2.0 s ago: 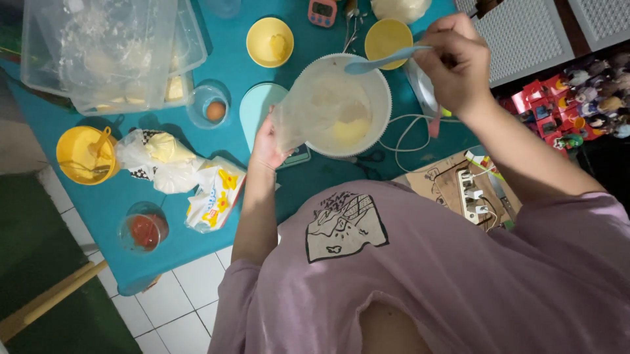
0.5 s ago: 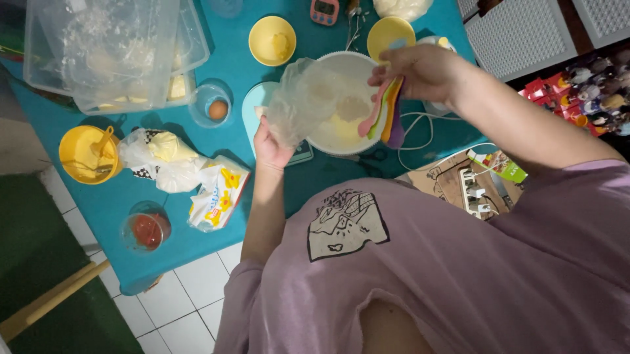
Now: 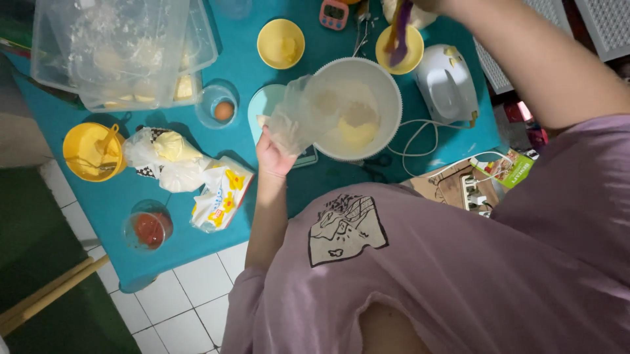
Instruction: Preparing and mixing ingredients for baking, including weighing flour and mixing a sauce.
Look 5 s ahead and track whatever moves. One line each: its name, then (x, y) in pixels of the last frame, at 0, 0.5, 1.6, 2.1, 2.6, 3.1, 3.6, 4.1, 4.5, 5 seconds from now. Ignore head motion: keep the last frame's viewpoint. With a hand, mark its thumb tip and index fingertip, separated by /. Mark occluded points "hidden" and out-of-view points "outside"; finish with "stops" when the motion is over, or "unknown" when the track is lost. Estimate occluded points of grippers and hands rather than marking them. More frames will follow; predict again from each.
clear plastic bag: (293, 116) (295, 120) (332, 80) (312, 55) (365, 100) (361, 118) (359, 143) (353, 141) (363, 151) (335, 124)
left hand: (263, 126)/(283, 113) (263, 129)/(284, 115) (306, 105)/(309, 89) (344, 102)/(349, 97) (366, 115)/(366, 115) (324, 115)/(331, 116) (345, 146)/(347, 147) (338, 138)/(339, 129) (363, 150)/(361, 142) (335, 128)/(330, 126)

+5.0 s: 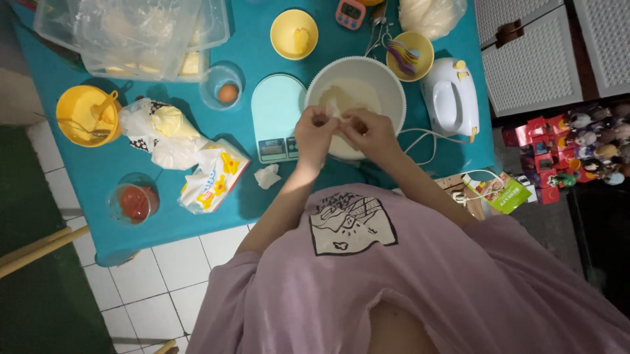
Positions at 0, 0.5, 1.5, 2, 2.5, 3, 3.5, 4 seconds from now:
clear plastic bag: (337, 116) (344, 116) (351, 114) (338, 126) (325, 153) (301, 169) hidden hidden
brown egg: (227, 93) (227, 93) (227, 93) (227, 93) (227, 93) (227, 93) (227, 93) (215, 85)
left hand: (336, 120)/(332, 117) (346, 122)/(337, 103) (338, 116)/(341, 108) (336, 117)/(337, 115) (328, 147)/(328, 152) (290, 186)/(290, 168) (241, 194)/(233, 174) (219, 84)/(214, 78)
right hand: (344, 124)/(349, 109) (356, 124)/(354, 121) (348, 122)/(339, 104) (344, 120)/(346, 119) (341, 131)/(344, 128) (313, 172)/(318, 168) (382, 236)/(388, 239) (401, 235)/(407, 240)

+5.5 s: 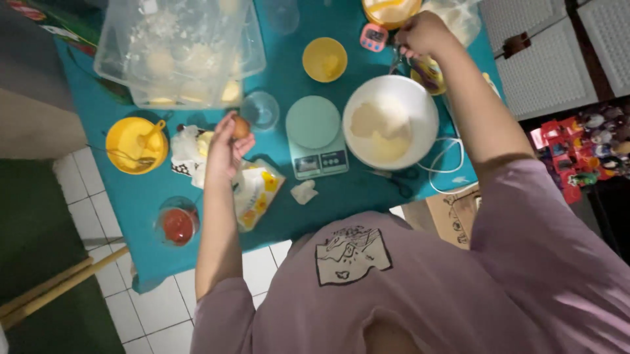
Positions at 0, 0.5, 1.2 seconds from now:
brown egg: (238, 127) (244, 128) (247, 115)
left hand: (230, 121)/(233, 112) (237, 122)/(240, 111) (242, 108)/(245, 103)
right hand: (400, 39)/(400, 43) (377, 38)/(384, 35) (394, 10)/(389, 19)

